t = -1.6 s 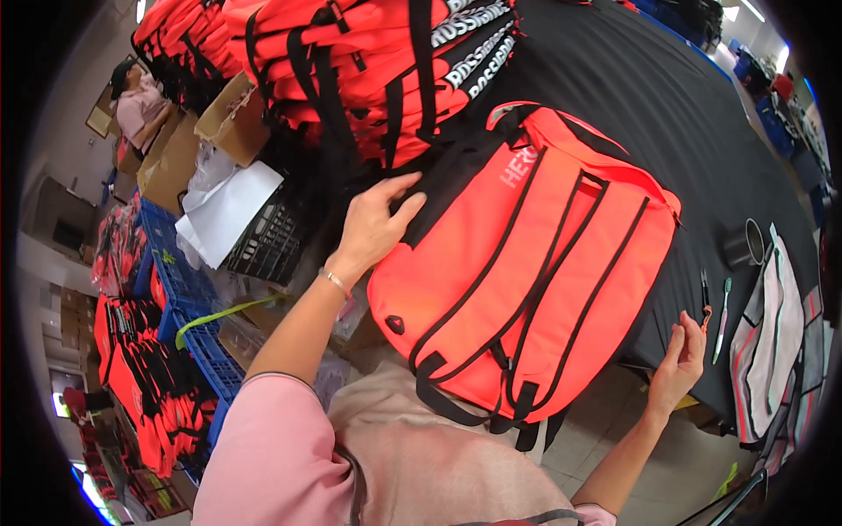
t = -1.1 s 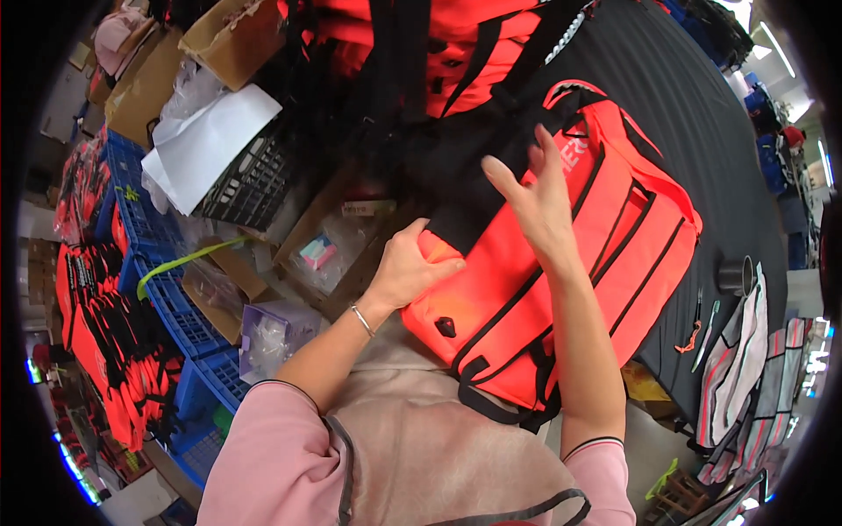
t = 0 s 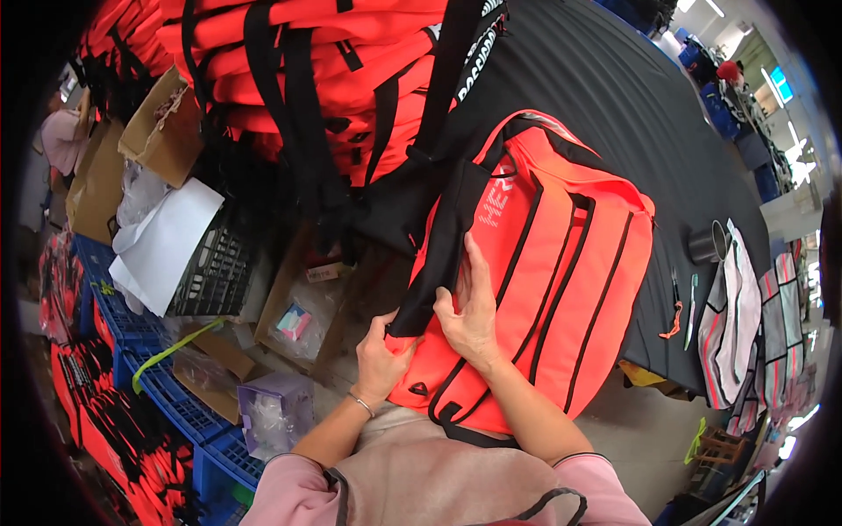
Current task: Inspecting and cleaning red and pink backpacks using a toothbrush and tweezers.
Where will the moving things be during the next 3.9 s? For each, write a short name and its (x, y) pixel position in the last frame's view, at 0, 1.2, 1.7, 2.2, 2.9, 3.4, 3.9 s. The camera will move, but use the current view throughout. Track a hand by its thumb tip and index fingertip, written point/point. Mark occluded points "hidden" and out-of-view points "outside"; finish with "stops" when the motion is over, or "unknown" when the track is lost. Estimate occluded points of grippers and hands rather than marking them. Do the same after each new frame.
red backpack with black trim: (533, 276) (538, 302) (723, 209) (711, 186) (527, 283) (561, 298) (710, 31)
left hand: (421, 339)/(397, 312) (433, 287)/(417, 261) (621, 123)/(572, 46) (592, 6)/(561, 20) (386, 312)/(370, 268) (417, 287)/(421, 233) unknown
right hand: (444, 294)/(471, 235) (624, 329)/(621, 319) (797, 344)/(794, 327) (814, 300)/(804, 289) (614, 342)/(621, 334) (662, 335)/(680, 310) unknown

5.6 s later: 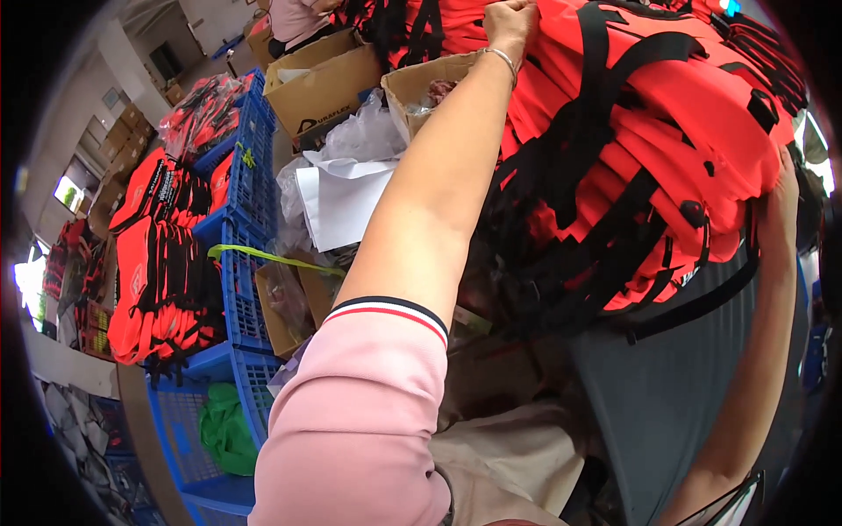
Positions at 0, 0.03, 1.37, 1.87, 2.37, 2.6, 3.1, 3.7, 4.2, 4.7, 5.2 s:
red backpack with black trim: (664, 79) (679, 86) (703, 61) stops
pink inside-out backpack: hidden hidden hidden hidden hidden hidden hidden (720, 413) (709, 415) (692, 429) (657, 447)
left hand: (534, 2)/outside (550, 8)/(549, 7) (486, 395)/(493, 395) (490, 402)/(498, 403) (512, 422)/(520, 422) (517, 433)/(521, 438) (522, 466)/(528, 474) (532, 406)/(543, 394) (634, 410)/(651, 360) (603, 460)/(632, 408) (545, 524)/(586, 504)
right hand: (778, 148)/(767, 134) (782, 155)/(773, 143) outside unknown

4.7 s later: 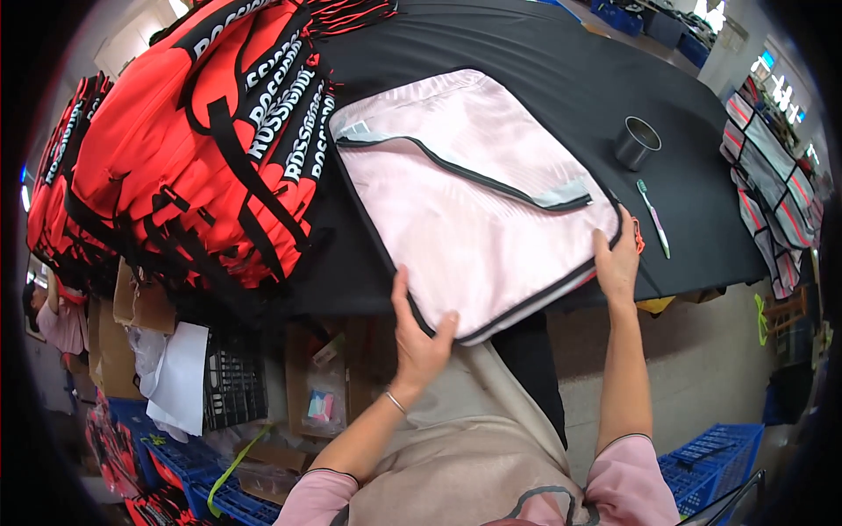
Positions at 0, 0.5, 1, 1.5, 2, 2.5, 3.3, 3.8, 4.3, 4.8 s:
pink inside-out backpack: (476, 200) (492, 244) (483, 268) (491, 269) (476, 311) (475, 319) (487, 312) (455, 319) (434, 319) (421, 322)
tweezer-style snips with orange cord: (631, 226) (631, 226) (631, 226) (631, 226) (631, 226) (639, 215) (648, 201) (628, 129) (367, 261) (366, 286)
left hand: (453, 318)/(403, 269) (513, 398)/(506, 352) (526, 437)/(544, 415) (407, 172)/(373, 155) (368, 258)/(371, 260) (362, 276)/(378, 279) (364, 295)/(360, 284) (351, 284)/(362, 288) (359, 283)/(387, 276) (356, 282)/(392, 277)
right hand: (601, 229)/(623, 204) (639, 247)/(656, 226) (645, 251)/(655, 233) (643, 257)/(654, 237) (639, 250)/(649, 232) (641, 246)/(648, 232) (636, 205)/(637, 195) (632, 139)/(630, 126) (379, 269)/(371, 249) (384, 286)/(376, 269)

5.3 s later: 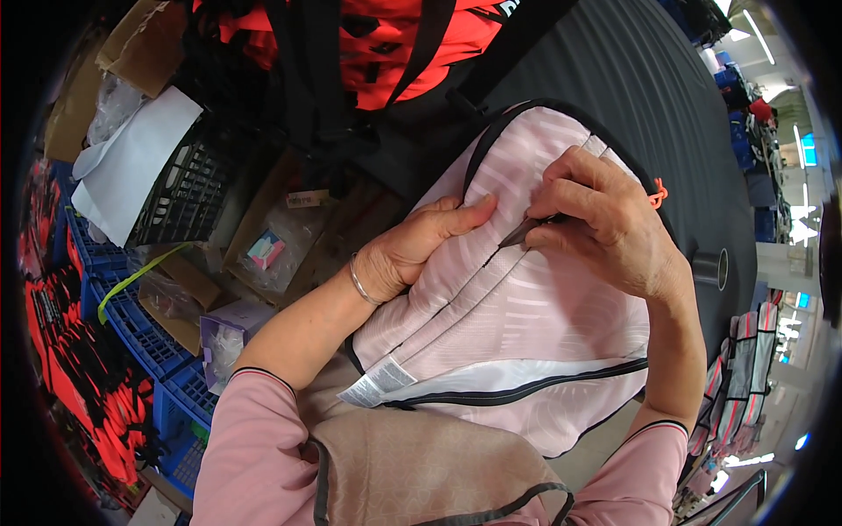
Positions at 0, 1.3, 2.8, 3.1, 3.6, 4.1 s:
pink inside-out backpack: (526, 292) (522, 293) (531, 282) (515, 288) (512, 293) (508, 293)
tweezer-style snips with orange cord: (529, 229) (540, 217) (592, 172) (594, 170) (552, 206) (481, 270)
left hand: (489, 193)/(519, 218) (484, 193)/(514, 218) (478, 196)/(484, 219) (444, 232)/(418, 230) (449, 299)/(441, 272) (452, 265)/(470, 267)
right hand: (538, 239)/(547, 217) (534, 243)/(540, 216) (579, 180)/(585, 161) (563, 187)/(586, 144) (528, 224)/(540, 187) (491, 285)/(494, 258)

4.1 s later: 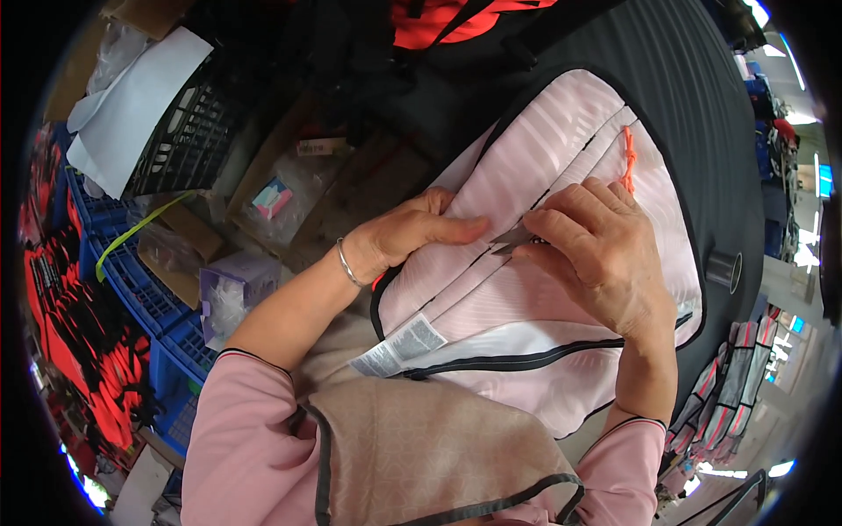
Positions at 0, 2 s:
left hand: (487, 226)/(502, 230) (415, 259)/(405, 231)

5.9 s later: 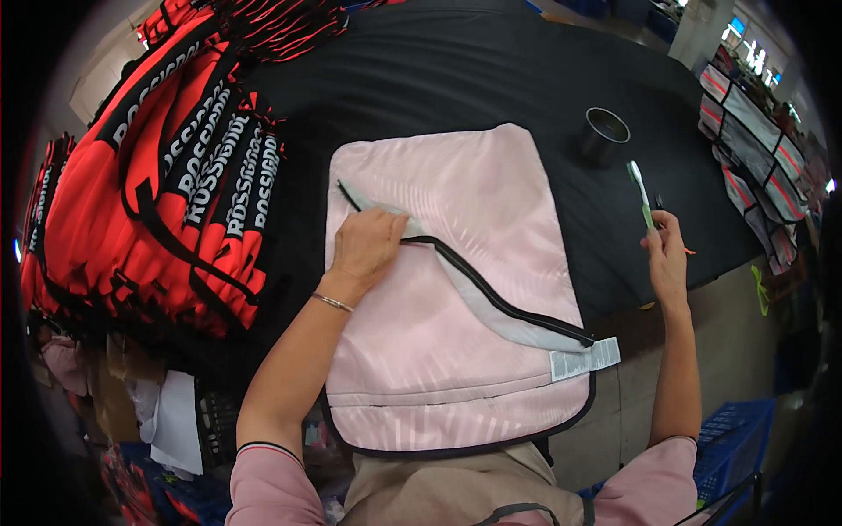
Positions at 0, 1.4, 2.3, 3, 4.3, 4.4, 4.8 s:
pink inside-out backpack: (454, 289) (445, 300) (440, 307) (435, 302) (440, 307) stops
green and white toothbrush: (646, 208) (621, 141) (361, 220) (362, 236) (447, 286) (444, 283) (474, 329)
left hand: (400, 221)/(397, 222) (337, 239)/(317, 219) (364, 254)/(348, 235) (347, 262)/(347, 248) (338, 270)/(336, 251) (339, 268)/(336, 249) (334, 265)/(324, 239)
right hand: (650, 225)/(651, 212) (627, 156)/(624, 153) (409, 225)/(400, 214) (419, 235)/(408, 228) (489, 307)/(484, 290) (484, 305)/(481, 290) (511, 355)/(504, 337)

